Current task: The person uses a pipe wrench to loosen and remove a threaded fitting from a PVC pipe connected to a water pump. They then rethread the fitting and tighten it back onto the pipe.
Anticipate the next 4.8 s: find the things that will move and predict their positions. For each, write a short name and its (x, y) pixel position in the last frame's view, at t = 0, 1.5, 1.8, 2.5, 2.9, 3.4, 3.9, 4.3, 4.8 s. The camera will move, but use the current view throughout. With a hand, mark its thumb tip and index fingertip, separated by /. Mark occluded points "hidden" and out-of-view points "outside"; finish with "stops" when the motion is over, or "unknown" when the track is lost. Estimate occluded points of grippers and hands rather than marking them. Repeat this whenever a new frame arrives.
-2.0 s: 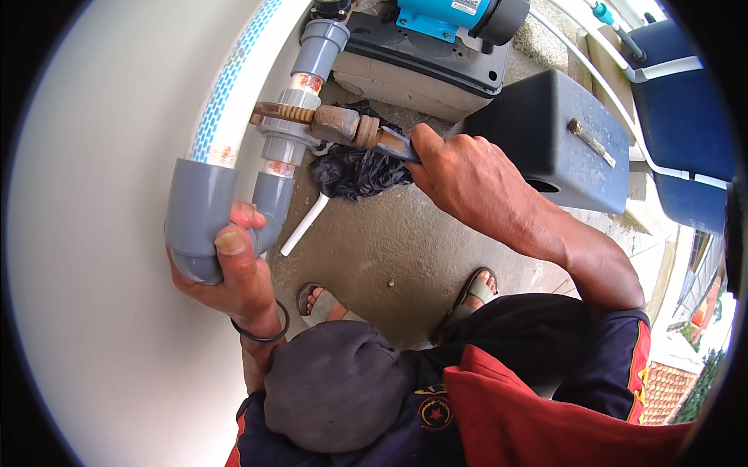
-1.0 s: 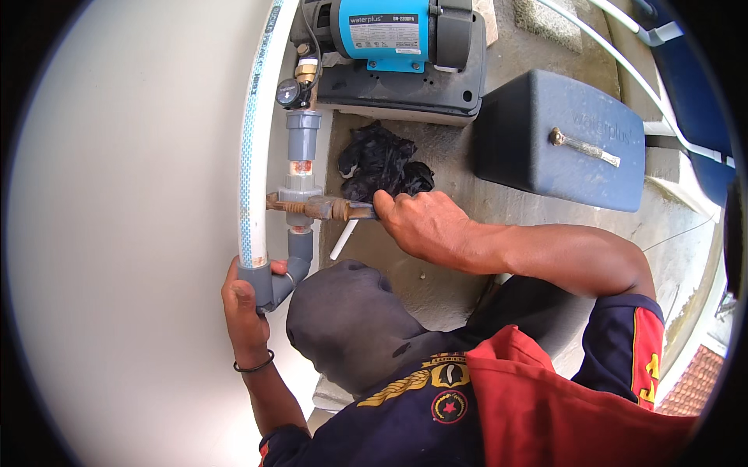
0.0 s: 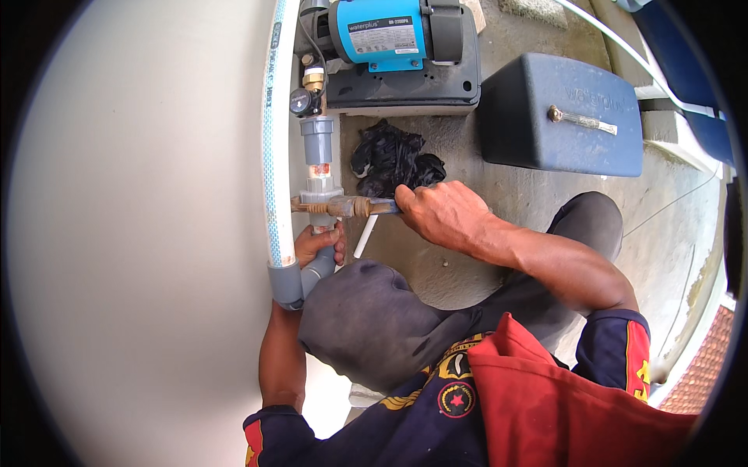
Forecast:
rusty pipe wrench: (365, 207) (383, 212) (389, 206) (409, 210) (406, 213) (401, 213) (369, 209) (376, 210) (389, 207)
left hand: (338, 231)/(343, 230) (340, 244)/(348, 239) (343, 241)/(346, 238) (349, 247)/(353, 243) (346, 244)/(348, 241) (346, 238)/(349, 238) (346, 236)/(345, 239) (349, 232)/(344, 243) (348, 235)/(349, 239)
right hand: (408, 212)/(421, 205) (419, 215)/(427, 201) (416, 209)/(422, 196) (422, 212)/(428, 200) (431, 224)/(443, 211) (426, 227)/(440, 212) (410, 221)/(424, 207) (414, 215)/(427, 206) (418, 213)/(430, 203)

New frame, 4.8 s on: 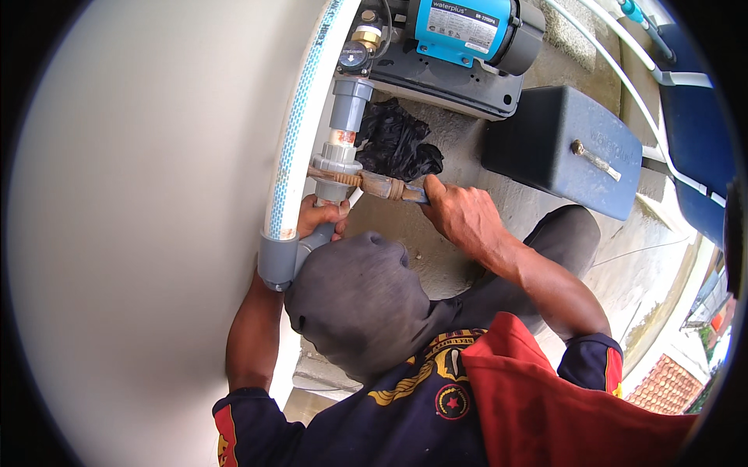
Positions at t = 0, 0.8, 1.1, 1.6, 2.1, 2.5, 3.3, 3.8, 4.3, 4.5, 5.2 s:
rusty pipe wrench: (395, 189) (390, 187) (389, 184) (386, 199) (373, 193) (364, 184) stops
left hand: (346, 209)/(343, 214) (343, 214)/(344, 216) (318, 191)/(343, 173) (288, 162)/(316, 148) (292, 160)/(313, 152) (291, 159)/(308, 152) (285, 159)/(308, 146) (296, 161)/(310, 142) (291, 155)/(310, 142) (282, 158)/(309, 149) (289, 165)/(314, 138)
right hand: (424, 202)/(439, 195) (405, 194)/(410, 180) (404, 192)/(408, 177) (423, 217)/(436, 210) (400, 217)/(419, 196) (371, 204)/(393, 183) (368, 200)/(396, 184) (365, 202)/(396, 191) (371, 203)/(394, 185) stops

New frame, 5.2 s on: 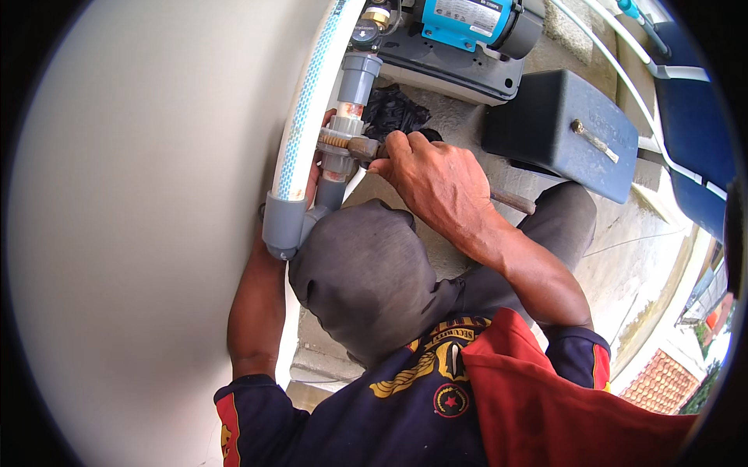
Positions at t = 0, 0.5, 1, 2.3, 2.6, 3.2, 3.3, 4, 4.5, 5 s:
rusty pipe wrench: (374, 149) (386, 156) (388, 157) (388, 148) (390, 144) (382, 146) stops
left hand: (296, 135)/(320, 112) (302, 124)/(322, 111) (293, 127)/(317, 116) (307, 120)/(328, 106) (302, 120)/(322, 108) (300, 132)/(314, 122) (297, 129)/(314, 121) (296, 125)/(311, 117) (303, 132)/(315, 118) (306, 133)/(319, 118)
right hand: (377, 170)/(405, 153) (387, 175)/(413, 155) (395, 175)/(413, 152) (402, 166)/(412, 145) (400, 160)/(414, 141) (384, 160)/(401, 143) (384, 161)/(400, 144) (379, 148)/(399, 146) (381, 155)/(401, 145) (391, 169)/(403, 141)

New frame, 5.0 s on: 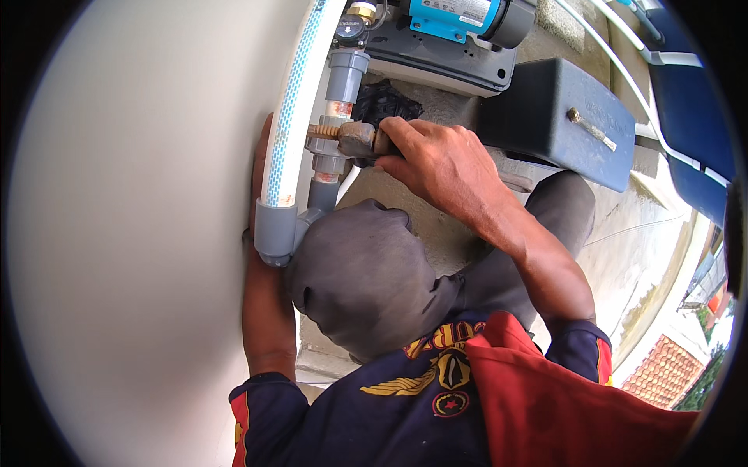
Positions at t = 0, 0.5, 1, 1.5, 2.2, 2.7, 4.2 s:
rusty pipe wrench: (372, 141) (359, 149) (383, 158) (394, 163) (391, 168) (389, 175) (366, 159)
left hand: (295, 134)/(308, 117) (291, 143)/(303, 129) (285, 141)/(302, 128) (290, 141)/(312, 126) (292, 142)/(307, 122) (285, 149)/(319, 136) (287, 137)/(319, 123)
right hand: (384, 166)/(395, 137) (394, 170)/(388, 138) (410, 178)/(427, 162) (411, 177)/(432, 169) (413, 180)/(422, 166) (412, 180)/(425, 174) (403, 186)/(404, 150)

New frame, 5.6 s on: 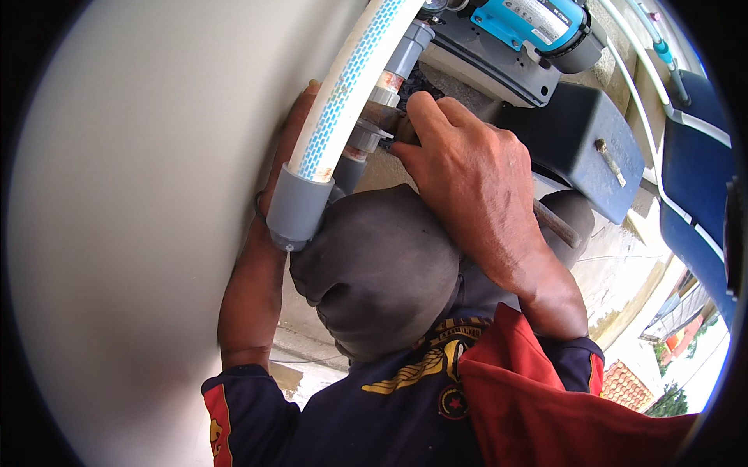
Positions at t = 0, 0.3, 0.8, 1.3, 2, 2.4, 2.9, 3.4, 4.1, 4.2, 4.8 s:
rusty pipe wrench: (400, 126) (382, 120) (398, 126) (399, 133) (417, 141) (421, 150) (418, 154) (406, 159) (406, 170) (403, 167) (408, 161)
left hand: (337, 134)/(340, 86) (339, 126)/(342, 84) (333, 121)/(340, 88) (329, 119)/(337, 90) (335, 106)/(346, 78) (330, 97)/(344, 70) (350, 110)/(336, 75) (334, 107)/(342, 79) (326, 125)/(336, 81) (317, 116)/(333, 86) (329, 114)/(338, 91)
right hand: (402, 147)/(427, 125) (405, 135)/(424, 129) (424, 156)/(436, 136) (439, 160)/(434, 133) (428, 166)/(442, 146) (427, 170)/(435, 141) (423, 177)/(427, 137) (418, 175)/(433, 157) (418, 193)/(434, 168) (417, 190)/(433, 165) (411, 184)/(431, 147)

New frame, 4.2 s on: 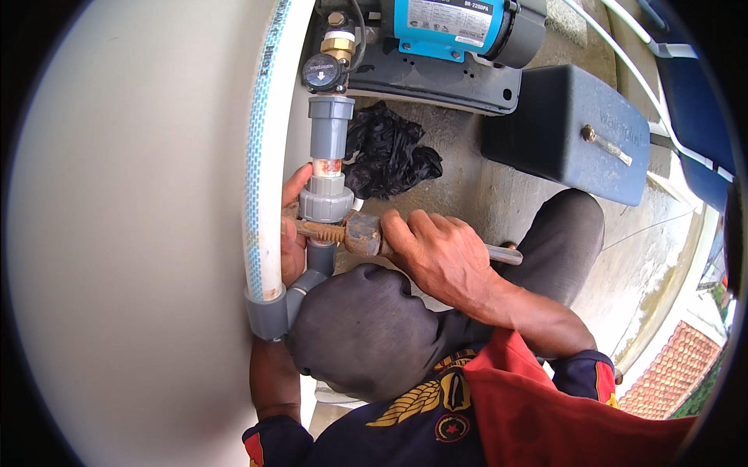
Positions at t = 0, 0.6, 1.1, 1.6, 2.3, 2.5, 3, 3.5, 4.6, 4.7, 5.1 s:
rusty pipe wrench: (374, 236) (376, 229) (377, 229) (366, 233) (383, 223) (386, 223) (381, 229) (380, 221) (393, 197) (408, 189) (433, 179)
left hand: (275, 223)/(296, 171) (283, 219)/(301, 174) (277, 212)/(296, 171) (277, 212)/(294, 171) (294, 220)/(296, 175) (285, 226)/(296, 175) (254, 205)/(308, 185) (341, 246)/(339, 219) (342, 232)/(346, 214) (310, 214)/(333, 190) (338, 194)/(333, 168)
right hand: (395, 252)/(400, 227) (386, 250)/(394, 210) (386, 252)/(397, 212) (391, 248)/(396, 224) (395, 238)/(400, 213) (393, 237)/(397, 211) (393, 241)/(398, 219) (392, 241)/(401, 217) (388, 206)/(393, 187) (399, 198)/(406, 180) (424, 177)/(429, 188)

